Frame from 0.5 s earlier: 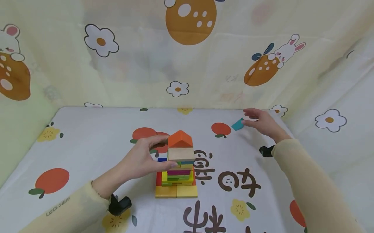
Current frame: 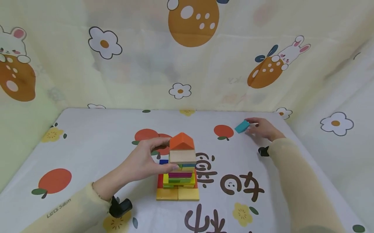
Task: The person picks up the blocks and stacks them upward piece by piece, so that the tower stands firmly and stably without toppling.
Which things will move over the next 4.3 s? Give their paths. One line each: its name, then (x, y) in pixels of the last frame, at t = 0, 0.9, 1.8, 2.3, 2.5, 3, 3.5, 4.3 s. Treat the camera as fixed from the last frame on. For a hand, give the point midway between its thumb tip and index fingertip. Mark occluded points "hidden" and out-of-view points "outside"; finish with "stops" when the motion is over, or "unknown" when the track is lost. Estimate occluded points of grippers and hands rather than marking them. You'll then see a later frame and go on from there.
teal triangular block: (242, 127) (228, 139) (202, 136) (179, 160) (180, 159) (178, 159) stops
right hand: (250, 125) (234, 139) (224, 133) (195, 158) (194, 158) (194, 157) (194, 159) (192, 153)

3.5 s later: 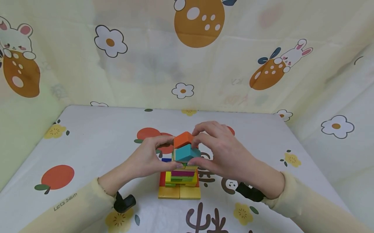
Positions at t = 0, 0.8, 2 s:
right hand: (198, 157) (196, 152) (191, 147)

